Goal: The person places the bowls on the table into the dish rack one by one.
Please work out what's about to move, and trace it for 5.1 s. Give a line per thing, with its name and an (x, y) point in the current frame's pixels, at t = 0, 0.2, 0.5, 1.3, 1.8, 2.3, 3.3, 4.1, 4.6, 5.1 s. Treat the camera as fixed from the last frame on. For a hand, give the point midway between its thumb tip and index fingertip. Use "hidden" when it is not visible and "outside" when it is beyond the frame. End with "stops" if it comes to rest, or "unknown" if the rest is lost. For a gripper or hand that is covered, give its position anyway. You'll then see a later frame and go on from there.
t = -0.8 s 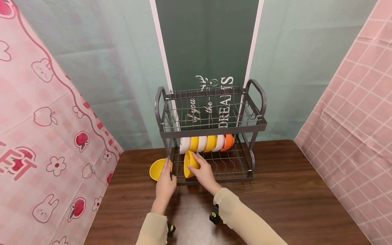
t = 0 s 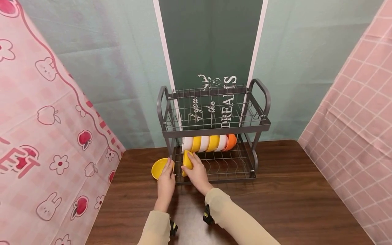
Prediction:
yellow bowl: (160, 169) (160, 169) (160, 169) (160, 169) (160, 169) (162, 168) (158, 172) (157, 172) (168, 171) (189, 170)
left hand: (175, 167) (175, 168) (175, 169) (175, 169) (169, 172) (170, 181) (167, 187) (168, 185) (179, 184) (201, 184)
right hand: (188, 161) (189, 161) (189, 161) (202, 163) (215, 175) (219, 180) (220, 180) (220, 180) (216, 174) (204, 172)

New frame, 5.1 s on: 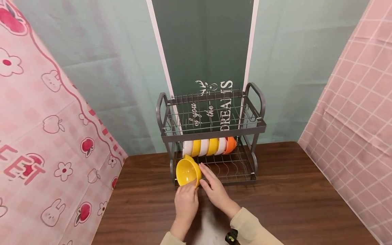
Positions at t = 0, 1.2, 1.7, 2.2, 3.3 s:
yellow bowl: (188, 173) (206, 171) (208, 167) (206, 166) (197, 165)
left hand: (200, 187) (209, 187) (201, 192) stops
right hand: (203, 174) (212, 168) (214, 163) (209, 161) (198, 161)

